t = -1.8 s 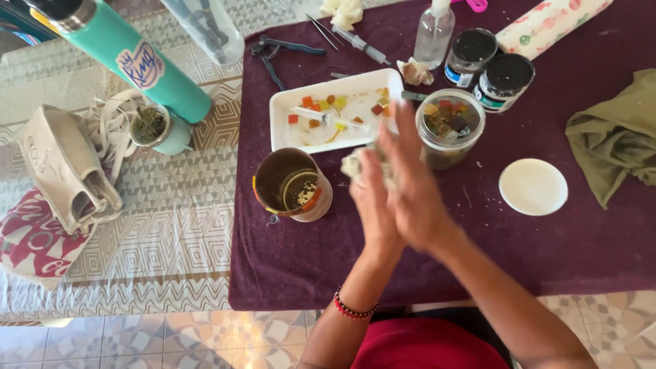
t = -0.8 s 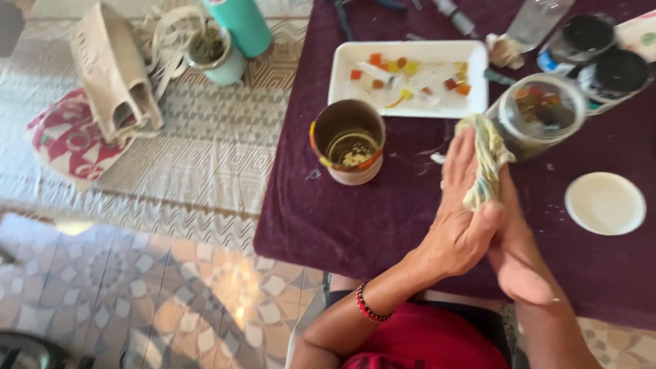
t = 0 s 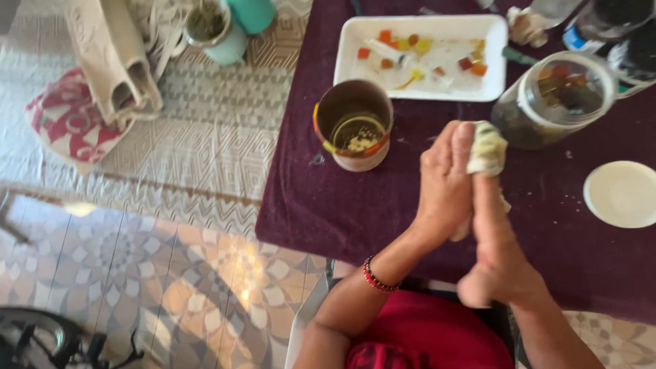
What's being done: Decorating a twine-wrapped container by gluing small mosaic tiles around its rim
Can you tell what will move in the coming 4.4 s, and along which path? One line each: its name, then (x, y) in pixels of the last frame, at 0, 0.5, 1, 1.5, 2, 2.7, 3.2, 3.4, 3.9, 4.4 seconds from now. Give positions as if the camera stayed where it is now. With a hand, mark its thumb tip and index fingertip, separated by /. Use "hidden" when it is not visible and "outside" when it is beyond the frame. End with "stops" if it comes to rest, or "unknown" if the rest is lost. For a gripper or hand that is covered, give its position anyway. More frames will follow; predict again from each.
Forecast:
stained pale cloth rag: (487, 150) (540, 141) (636, 126) (541, 115) (567, 106) (560, 98) (520, 120) (530, 133) (516, 117) (484, 141)
left hand: (465, 129)/(480, 141) (432, 127)/(461, 123) (468, 143)/(475, 111) (434, 125)/(442, 95) (484, 142)/(479, 108) (480, 159)/(467, 116) (489, 142)/(473, 137) (456, 146)/(475, 134) (495, 168)/(490, 152) (412, 200)/(333, 193)
right hand: (474, 266)/(483, 159) outside/(546, 140) (593, 294)/(516, 121) (548, 183)/(509, 138) (475, 147)/(474, 134) (471, 142)/(474, 121) (478, 167)/(501, 118) (492, 132)/(485, 117) (498, 158)/(496, 123) (455, 146)/(459, 140)

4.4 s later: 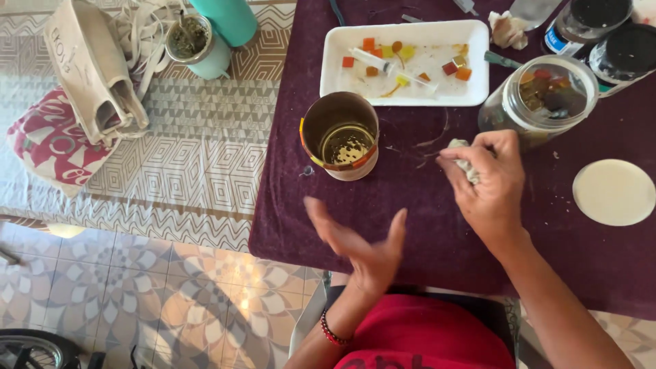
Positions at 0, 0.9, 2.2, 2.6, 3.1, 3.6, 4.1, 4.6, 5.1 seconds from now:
stained pale cloth rag: (464, 162) (394, 153) (437, 166) (472, 160) stops
beige can with mosaic-tiled rim: (340, 135) (347, 127) (388, 123) (384, 126) (425, 137) (428, 138) (425, 136) (423, 137) (418, 136)
left hand: (402, 211)/(322, 210) (381, 161)/(271, 150) (390, 161)/(358, 130) (387, 159)/(356, 128) (424, 177)/(396, 140) (426, 178)/(399, 139) (423, 176)/(398, 139) (420, 176)/(395, 140) (413, 172)/(394, 145)
right hand: (442, 154)/(445, 149) (368, 174)/(378, 98) (438, 170)/(439, 127) (476, 168)/(475, 153) (538, 106)/(558, 120) (564, 126)/(537, 90) (557, 111)/(538, 123) (542, 117)/(542, 117) (540, 85)/(538, 81)

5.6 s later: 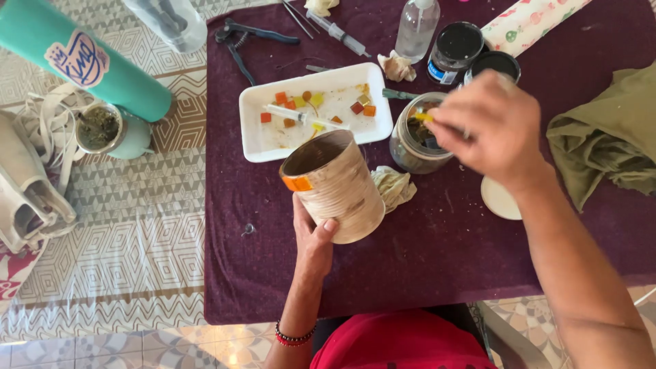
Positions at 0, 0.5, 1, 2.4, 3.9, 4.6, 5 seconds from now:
beige can with mosaic-tiled rim: (333, 186) (307, 170) (331, 174) (328, 181) (332, 175) (329, 191) (337, 201)
small yellow mosaic tile: (422, 118) (425, 170) hidden hidden hidden (351, 168) (337, 196)
left hand: (332, 222)/(315, 180) (307, 206)/(302, 170) (333, 210)/(305, 170) (333, 214)/(316, 183) (334, 208)/(312, 175) (334, 223)/(308, 192) (344, 235)/(310, 199)
right hand: (431, 120)/(436, 120) (449, 109)/(451, 120) (436, 201)/(433, 201) (428, 152)/(434, 133) (415, 129)/(414, 119) (356, 167)/(364, 161) (358, 203)/(352, 204)

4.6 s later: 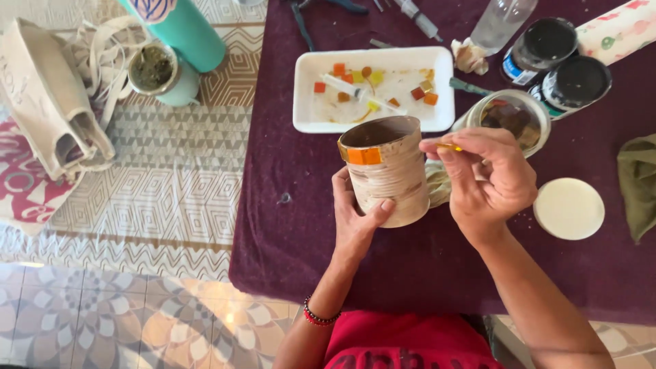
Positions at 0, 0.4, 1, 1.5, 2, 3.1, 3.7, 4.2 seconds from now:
beige can with mosaic-tiled rim: (385, 171) (394, 183) stops
small yellow mosaic tile: (451, 148) (418, 176) (408, 177) (426, 172) (418, 171) (446, 178) (428, 167) (414, 170)
left hand: (390, 205)/(359, 169) (398, 219)/(361, 176) (400, 222)/(361, 176) (395, 220)/(359, 176) (400, 221)/(361, 176) stops
right hand: (442, 149)/(455, 144) (429, 188)/(421, 187) (424, 176)/(412, 189) (427, 175)/(427, 180) (427, 191)/(417, 189) (448, 182)/(438, 187) (437, 177)/(432, 173) (428, 181)/(412, 178)

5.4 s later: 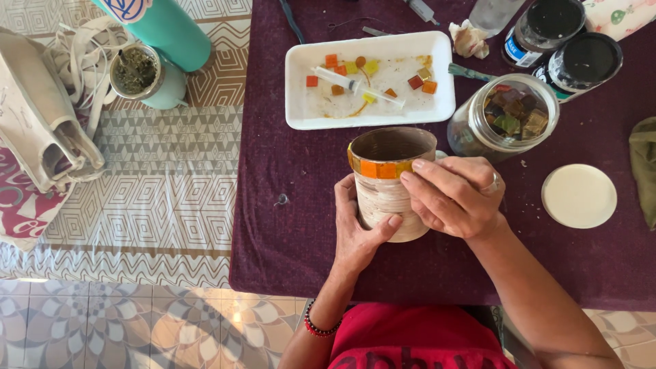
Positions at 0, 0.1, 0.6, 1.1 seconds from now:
right hand: (417, 184)/(406, 177) (411, 188)/(406, 177) (410, 198)/(404, 179) (412, 176)/(421, 111)

